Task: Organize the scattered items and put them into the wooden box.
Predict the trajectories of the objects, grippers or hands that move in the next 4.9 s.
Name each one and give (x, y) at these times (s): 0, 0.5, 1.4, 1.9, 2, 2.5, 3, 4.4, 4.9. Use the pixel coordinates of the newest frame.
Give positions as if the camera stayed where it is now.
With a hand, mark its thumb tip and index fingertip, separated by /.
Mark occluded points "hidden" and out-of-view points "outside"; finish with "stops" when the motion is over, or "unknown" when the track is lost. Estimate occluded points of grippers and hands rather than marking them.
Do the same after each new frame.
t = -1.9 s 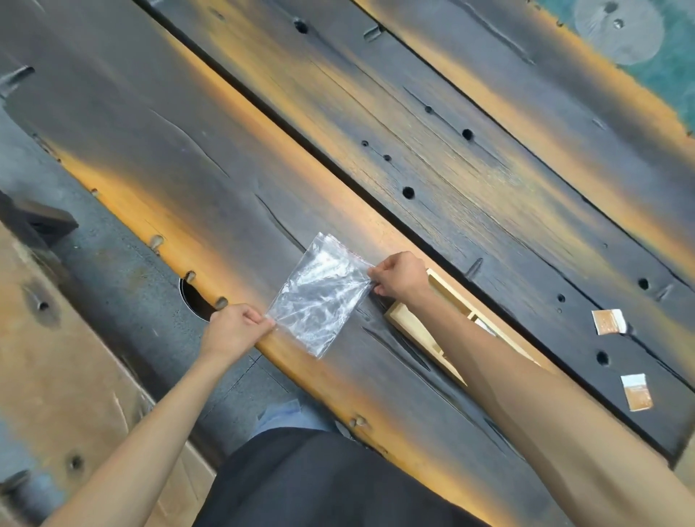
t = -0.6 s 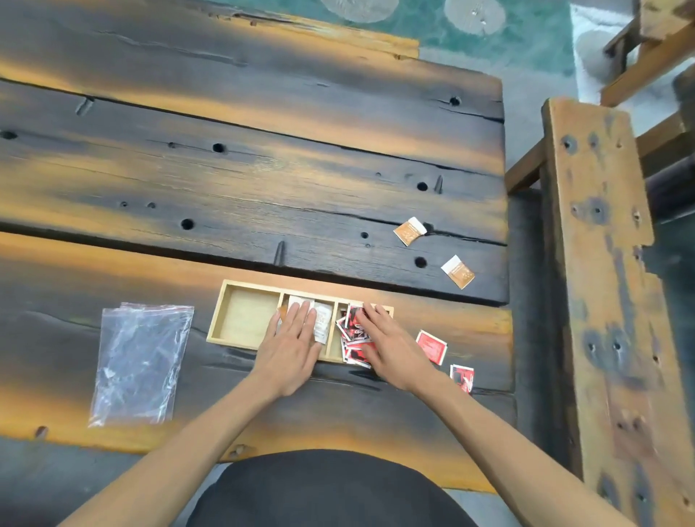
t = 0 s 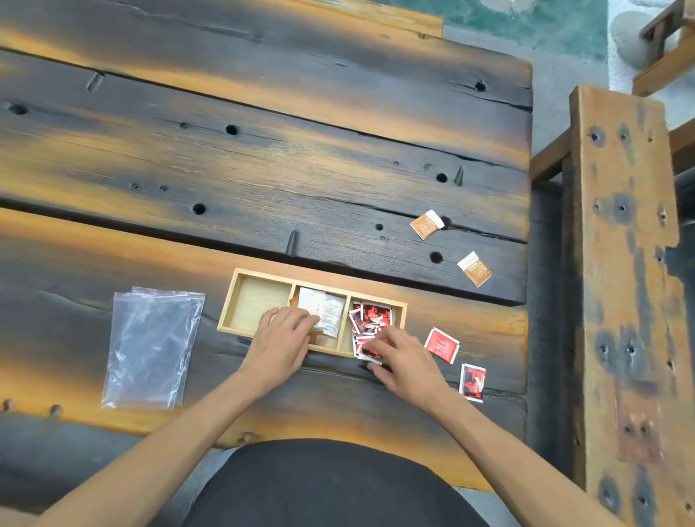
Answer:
red and black packet: (368, 348) (370, 333) (359, 341) hidden hidden hidden hidden (364, 342) (364, 342)
left hand: (304, 343)/(312, 326) (316, 322)/(315, 321) (308, 344)/(319, 317) (310, 337)/(318, 305) (302, 337)/(306, 307) (306, 332)/(306, 304) (320, 340)/(313, 304) (363, 289)/(366, 249) (426, 237)/(424, 220)
right hand: (370, 367)/(367, 347) (386, 335)/(383, 332) (373, 347)/(370, 341) (337, 333)/(327, 312) (331, 334)/(322, 313) (330, 314)/(327, 303) (340, 326)/(328, 311) (410, 293)/(405, 276) (484, 282)/(487, 264)

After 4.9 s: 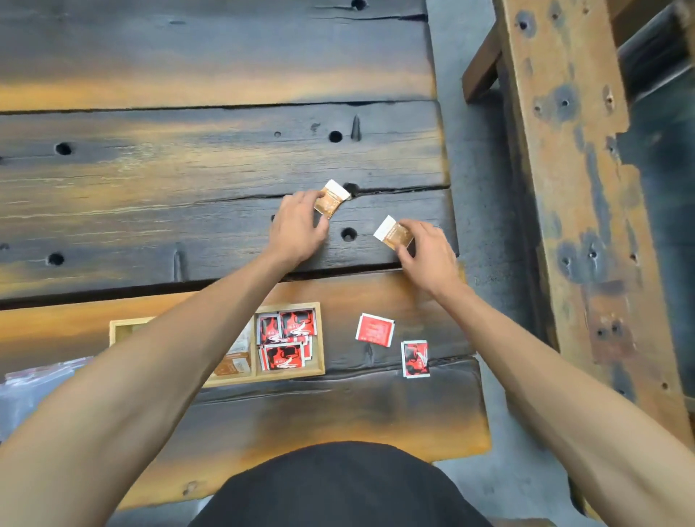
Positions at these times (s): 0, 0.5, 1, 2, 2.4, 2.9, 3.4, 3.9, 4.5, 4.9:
brown and white packet: (331, 198) (331, 190) (259, 240) (208, 342) (211, 345) (210, 337) (212, 339) (213, 336) (214, 329) (209, 344)
brown and white packet: (393, 234) (389, 232) (364, 251) (229, 344) (231, 347) (233, 334) (237, 340) (236, 334) (233, 331) (236, 336)
left hand: (323, 219)/(319, 196) (338, 201)/(329, 186) (259, 242)/(260, 239) (198, 356)/(185, 341) (200, 359)/(196, 343) (198, 366)/(207, 343) (203, 371)/(212, 359) (205, 365)/(214, 337) (205, 355)/(215, 323) (204, 366)/(202, 329)
right hand: (403, 249)/(404, 227) (389, 238)/(396, 223) (369, 253)/(368, 245) (230, 352)/(236, 331) (234, 349)/(239, 329) (237, 364)/(226, 353) (241, 367)/(237, 365) (240, 367)/(234, 351) (243, 355)/(235, 335) (251, 359)/(248, 335)

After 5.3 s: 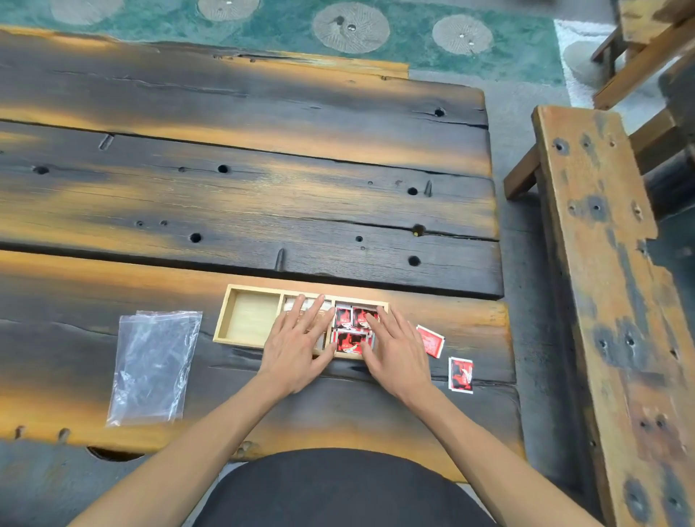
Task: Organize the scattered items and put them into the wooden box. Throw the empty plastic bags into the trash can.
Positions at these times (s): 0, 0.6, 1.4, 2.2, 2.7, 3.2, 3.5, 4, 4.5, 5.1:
red packet with white border: (430, 341) (430, 341) (428, 358) (351, 355) (345, 319) (351, 321) (348, 321) (347, 319) hidden hidden
red and black packet: (460, 375) (458, 373) (467, 379) (386, 327) (366, 329) (368, 334) (367, 334) (366, 335) hidden hidden
left hand: (334, 343)/(332, 307) (430, 354)/(440, 321) (430, 354)/(432, 341) (345, 350)/(347, 344) (341, 331)/(344, 330) (343, 349)/(342, 336) (347, 345)/(348, 318) (334, 349)/(338, 330) (242, 368)/(230, 333) (113, 402)/(105, 392)
right hand: (366, 342)/(369, 318) (460, 385)/(458, 355) (475, 381)/(463, 359) (391, 319)/(381, 309) (367, 327)/(359, 314) (376, 334)/(366, 324) (374, 336)/(367, 327) (375, 336)/(365, 318) (293, 350)/(290, 324) (176, 382)/(192, 375)

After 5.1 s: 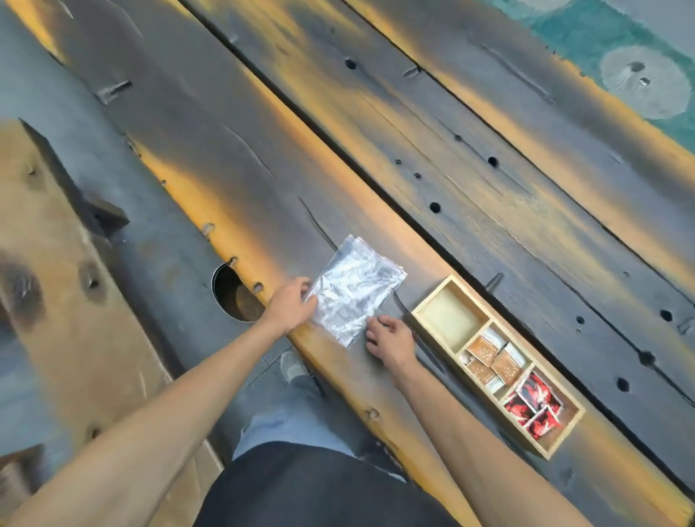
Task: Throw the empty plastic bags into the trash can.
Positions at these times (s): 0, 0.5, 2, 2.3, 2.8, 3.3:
clear plastic bags: (354, 288) (296, 283) (216, 296) (217, 297) (202, 287) (202, 287)
left hand: (316, 299)/(307, 282) (274, 299)/(267, 308) (228, 317)/(230, 314) (228, 321)/(230, 322) (218, 318)/(223, 322) (187, 314)/(173, 299)
right hand: (365, 322)/(374, 325) (313, 310)/(319, 316) (255, 310)/(251, 308) (259, 307)/(259, 313) (250, 307)/(253, 316) (205, 303)/(217, 282)

